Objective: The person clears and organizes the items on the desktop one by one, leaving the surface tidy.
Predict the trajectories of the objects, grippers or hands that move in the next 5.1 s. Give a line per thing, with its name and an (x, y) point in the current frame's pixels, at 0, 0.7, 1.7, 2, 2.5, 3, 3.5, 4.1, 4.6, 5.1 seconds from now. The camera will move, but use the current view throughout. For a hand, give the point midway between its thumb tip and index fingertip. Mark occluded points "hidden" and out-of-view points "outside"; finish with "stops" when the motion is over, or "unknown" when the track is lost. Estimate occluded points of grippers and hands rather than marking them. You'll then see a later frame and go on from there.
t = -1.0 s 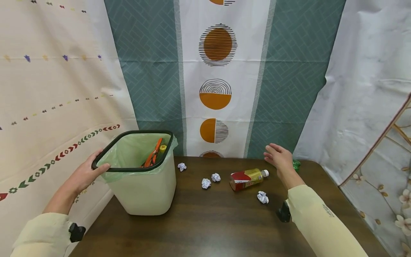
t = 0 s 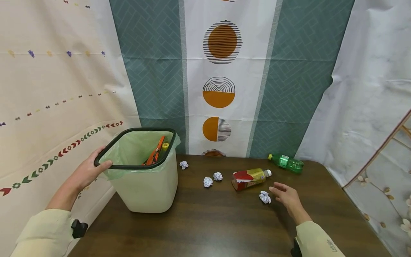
crumpled white paper ball: (265, 198) (264, 197) (265, 196) (265, 196) (265, 196) (265, 196) (266, 194) (265, 192) (261, 183) (253, 168)
right hand: (271, 186) (267, 196) (264, 198) (265, 199) (265, 199) (266, 198) (267, 197) (266, 195) (262, 185) (254, 170)

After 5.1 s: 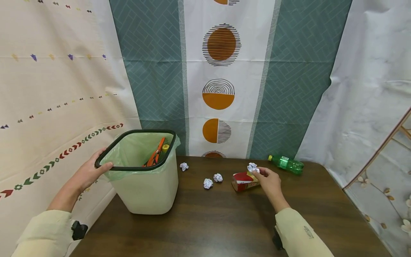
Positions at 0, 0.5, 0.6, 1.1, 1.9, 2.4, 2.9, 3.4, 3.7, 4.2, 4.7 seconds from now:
crumpled white paper ball: (253, 168) (241, 154) (238, 152) (224, 142) (190, 134) (164, 134) (148, 139) hidden hidden hidden hidden
right hand: (254, 171) (241, 157) (239, 154) (223, 144) (190, 136) (164, 137) (148, 142) (154, 139) (166, 136) (192, 132) (221, 135)

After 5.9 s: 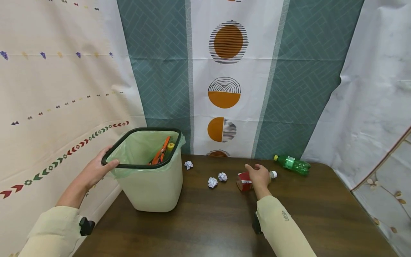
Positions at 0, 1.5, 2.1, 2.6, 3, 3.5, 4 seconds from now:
plastic bottle with red and gold label: (252, 179) (255, 177) (258, 175) (257, 173) (257, 172) (258, 173) (260, 174)
right hand: (250, 166) (258, 181) (262, 178) (257, 175) (253, 177) (258, 180) (262, 181)

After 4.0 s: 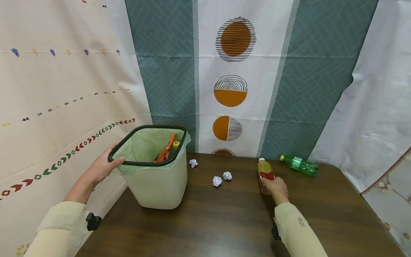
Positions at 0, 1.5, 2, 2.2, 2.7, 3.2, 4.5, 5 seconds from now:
plastic bottle with red and gold label: (266, 174) (265, 166) (260, 150) (258, 145) (251, 135) (241, 130) (194, 120) (172, 126)
right hand: (267, 182) (268, 172) (264, 158) (263, 153) (256, 141) (248, 133) (201, 121) (179, 125)

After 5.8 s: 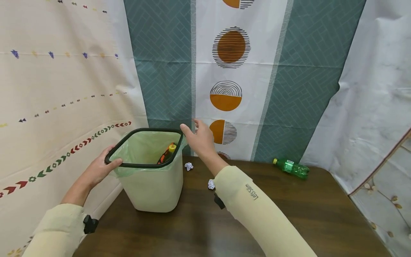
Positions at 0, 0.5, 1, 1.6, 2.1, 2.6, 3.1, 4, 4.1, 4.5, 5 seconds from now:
right hand: (186, 122) (209, 124) (231, 133) (241, 159) (236, 170) (229, 175) (225, 176) (222, 179) (223, 179) (227, 181) (229, 174)

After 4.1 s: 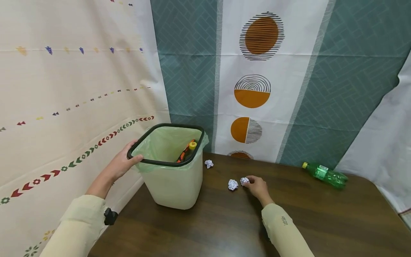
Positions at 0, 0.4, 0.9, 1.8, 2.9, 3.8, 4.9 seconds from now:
crumpled white paper ball: (245, 181) (249, 184) (252, 177) (245, 159) (233, 145) (210, 134) hidden
right hand: (244, 181) (249, 183) (251, 176) (244, 159) (230, 144) (208, 134) (183, 135)

